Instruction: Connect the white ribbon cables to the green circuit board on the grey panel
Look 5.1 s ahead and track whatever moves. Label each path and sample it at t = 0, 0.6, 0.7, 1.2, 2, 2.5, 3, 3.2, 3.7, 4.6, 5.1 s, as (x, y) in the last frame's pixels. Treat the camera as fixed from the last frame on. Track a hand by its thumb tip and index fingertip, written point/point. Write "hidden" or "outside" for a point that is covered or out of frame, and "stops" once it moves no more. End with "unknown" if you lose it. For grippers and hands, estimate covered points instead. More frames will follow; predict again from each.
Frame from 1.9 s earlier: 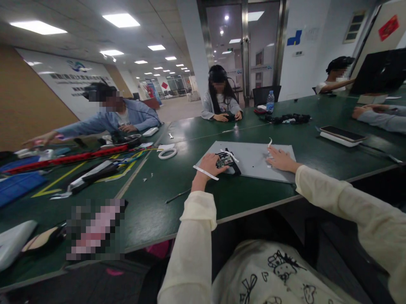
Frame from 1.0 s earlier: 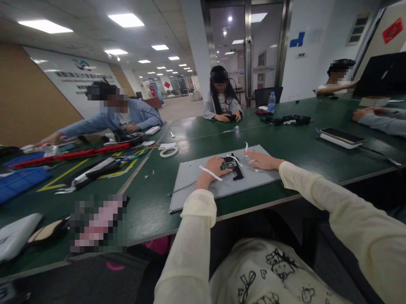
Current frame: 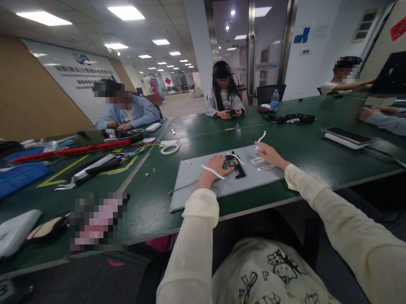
white tape strip: (213, 171) (216, 172) (219, 170) (225, 165) stops
white tape strip: (261, 138) (265, 134) (263, 133) (235, 152) (236, 150) (235, 151) (235, 150) (235, 150) (234, 152) stops
left hand: (233, 169)/(226, 163) (232, 161)/(228, 159) (231, 159)/(231, 156) (231, 156)/(230, 154) (231, 156)/(228, 154) (231, 156)/(229, 154) (230, 156)/(228, 151) (230, 155)/(227, 151) (230, 156)/(228, 154) (230, 156)/(224, 149) (232, 157)/(230, 158)
right hand: (258, 152)/(254, 143) (261, 147)/(257, 139) (259, 145)/(255, 138) (234, 154)/(238, 158) stops

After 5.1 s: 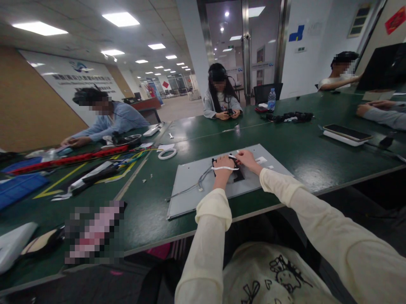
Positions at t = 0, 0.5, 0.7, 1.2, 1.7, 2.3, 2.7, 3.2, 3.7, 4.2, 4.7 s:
white tape strip: (225, 168) (225, 168) (225, 168) (224, 167) (225, 168) (225, 168) (225, 168) (224, 167) (224, 166) (214, 167) (217, 176)
white tape strip: (233, 155) (235, 156) (235, 156) (238, 152) (237, 137) (237, 147) (237, 147) (236, 147) (239, 146) (237, 155) (237, 163)
left hand: (230, 160)/(228, 160) (229, 160)/(229, 160) (229, 160)/(228, 160) (229, 160)/(228, 160) (229, 159)/(221, 150) (229, 159)/(223, 151) (229, 161)/(229, 158) (230, 161)/(230, 159) (230, 160)/(231, 159) (220, 148)/(221, 141) (235, 165)/(234, 171)
right hand: (236, 156)/(236, 158) (237, 160)/(238, 162) (237, 161)/(237, 162) (237, 160)/(236, 160) (236, 148)/(234, 146) (239, 159)/(234, 156) (238, 160)/(234, 157) (238, 160)/(233, 157) (238, 162)/(236, 157) (242, 151)/(237, 152) (240, 166)/(236, 164)

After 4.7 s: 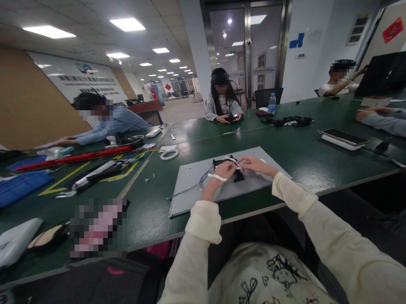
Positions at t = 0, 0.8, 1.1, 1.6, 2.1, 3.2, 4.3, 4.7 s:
white tape strip: (218, 177) (221, 180) (223, 181) (219, 181) hidden hidden (204, 179) (204, 179)
right hand: (240, 167)/(237, 165) (243, 171)/(241, 169) (243, 171)/(243, 167) (252, 167)/(248, 163) (237, 172)/(234, 172) (239, 161)/(237, 162) (209, 184)/(205, 185) (212, 188)/(203, 186)

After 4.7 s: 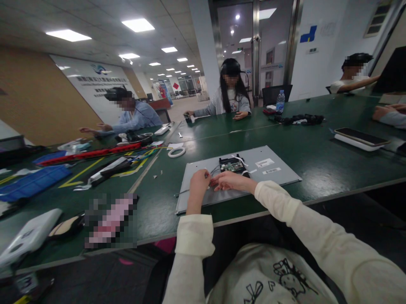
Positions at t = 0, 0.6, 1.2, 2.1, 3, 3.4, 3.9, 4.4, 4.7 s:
grey metal panel: (235, 176) (235, 176) (235, 176) (235, 176) (235, 173) (251, 159) (275, 151) (295, 151) (301, 152)
white tape strip: (211, 177) (210, 177) (210, 177) (277, 138) stops
left hand: (209, 176)/(210, 177) (208, 176)/(211, 175) (210, 179)/(211, 175) (207, 173)/(202, 164) (198, 172)/(194, 164) (199, 170)/(196, 168) (202, 171)/(201, 173) stops
right hand: (218, 186)/(209, 183) (221, 188)/(210, 184) (222, 192)/(213, 192) (225, 187)/(215, 187) (249, 192)/(239, 177) (245, 172)/(244, 161) (255, 156)/(261, 150) (270, 152)/(278, 149) (274, 150)/(283, 148)

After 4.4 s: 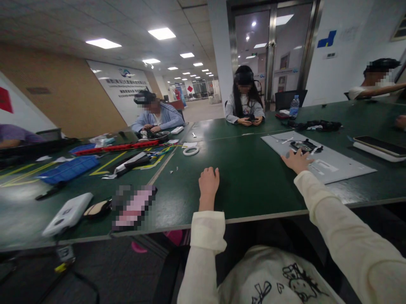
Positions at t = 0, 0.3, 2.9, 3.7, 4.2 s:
grey metal panel: (310, 155) (316, 156) stops
green circuit board with black frame: (303, 147) (303, 147) hidden (252, 154) (245, 162)
left hand: (217, 169)/(215, 173) (217, 170)/(215, 173) (219, 175)/(219, 175) (215, 165)/(215, 160) (236, 152)/(237, 156)

